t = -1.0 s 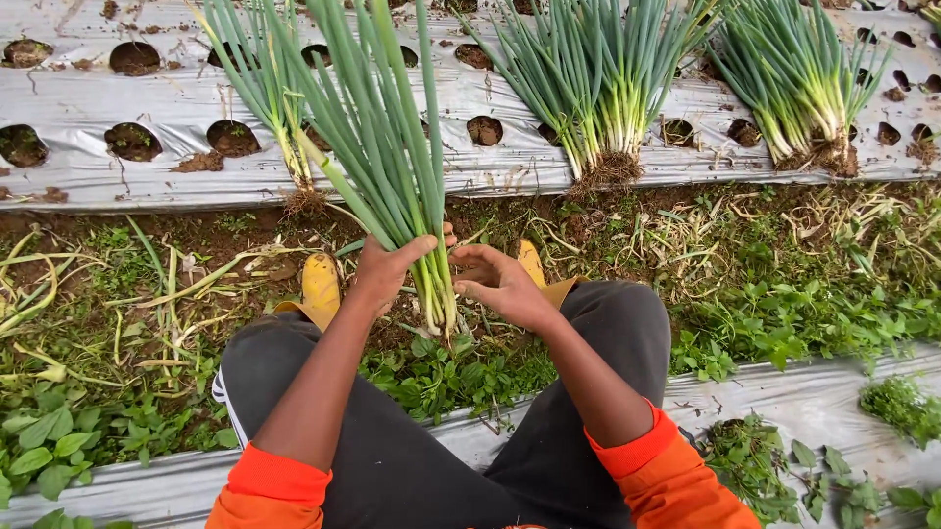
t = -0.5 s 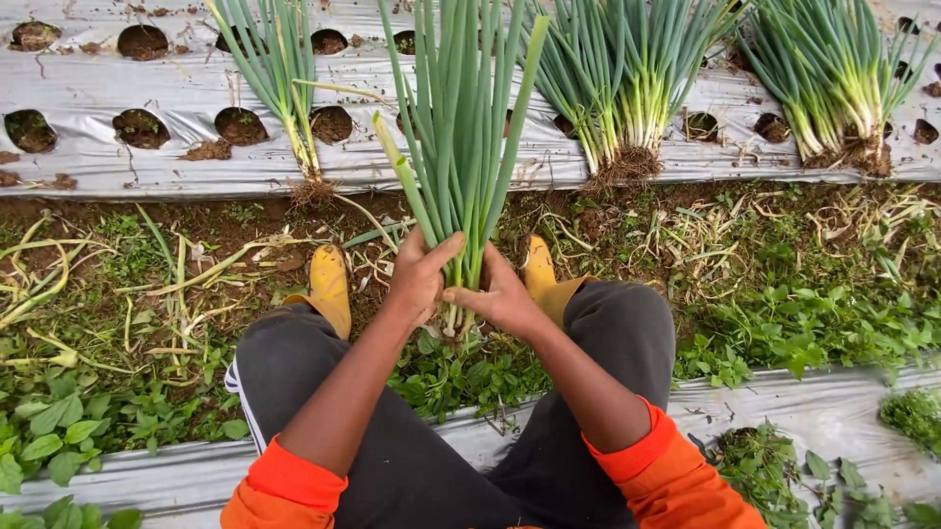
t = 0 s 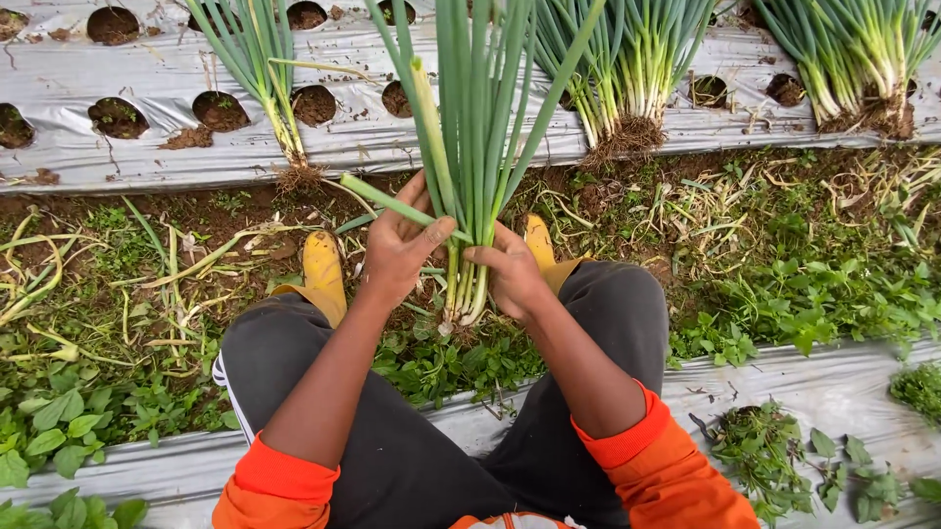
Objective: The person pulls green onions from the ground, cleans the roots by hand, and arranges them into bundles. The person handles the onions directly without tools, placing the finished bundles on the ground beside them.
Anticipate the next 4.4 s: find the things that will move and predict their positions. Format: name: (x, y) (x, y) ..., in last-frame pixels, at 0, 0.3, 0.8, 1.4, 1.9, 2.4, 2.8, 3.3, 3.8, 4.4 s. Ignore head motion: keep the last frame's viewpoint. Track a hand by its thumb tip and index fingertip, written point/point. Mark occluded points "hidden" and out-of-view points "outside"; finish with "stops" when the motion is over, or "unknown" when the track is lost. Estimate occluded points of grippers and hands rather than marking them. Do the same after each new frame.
large bunch of green onions: (473, 169) (483, 181) (467, 199) (335, 226) (290, 121) outside (668, 7) (652, 39) (610, 39) (642, 56)
green onion clump with a bent yellow leaf: (268, 81) (268, 81) (268, 81) (268, 81) (268, 81) (268, 81) (268, 81) (272, 75) (266, 81) (277, 24)
left hand: (453, 226)/(429, 179) (453, 236)/(432, 186) (465, 258)/(399, 190) (435, 262)/(362, 215) (460, 186)/(365, 150) (486, 96)/(402, 31) (206, 116)/(193, 108) (302, 137)/(250, 128) (299, 154)/(275, 156) (343, 113)/(323, 116)
right hand: (465, 254)/(462, 229) (476, 252)/(467, 227) (442, 291)/(439, 274) (422, 357)/(439, 299) (461, 301)/(481, 257) (575, 125)/(580, 93) (644, 7)/outside (637, 77)/(674, 41) (604, 92)/(635, 45) (560, 151)/(550, 121)

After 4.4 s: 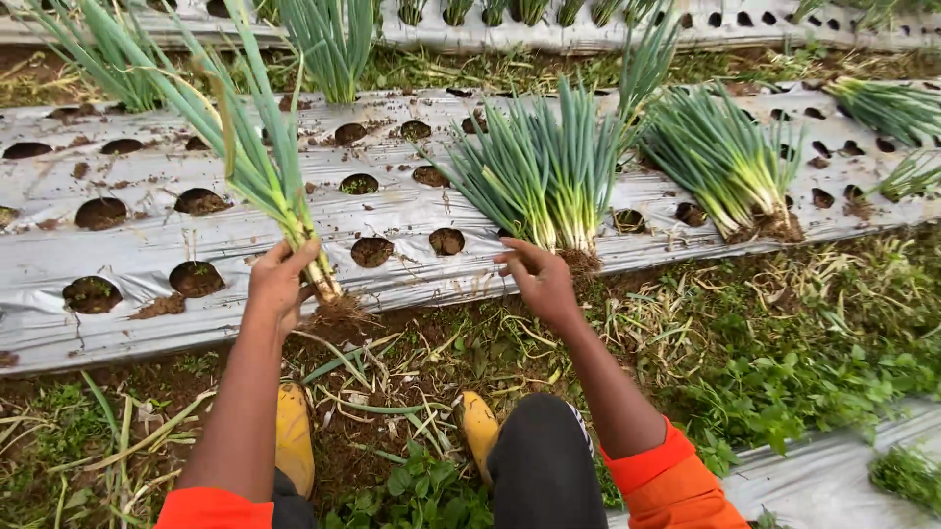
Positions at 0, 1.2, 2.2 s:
green onion clump with a bent yellow leaf: (265, 176) (388, 247) (320, 292)
left hand: (319, 241)/(300, 241) (431, 347)/(428, 309) (356, 358)/(349, 334)
right hand: (512, 267)/(501, 243) (442, 357)/(445, 304) (479, 287)/(484, 259)

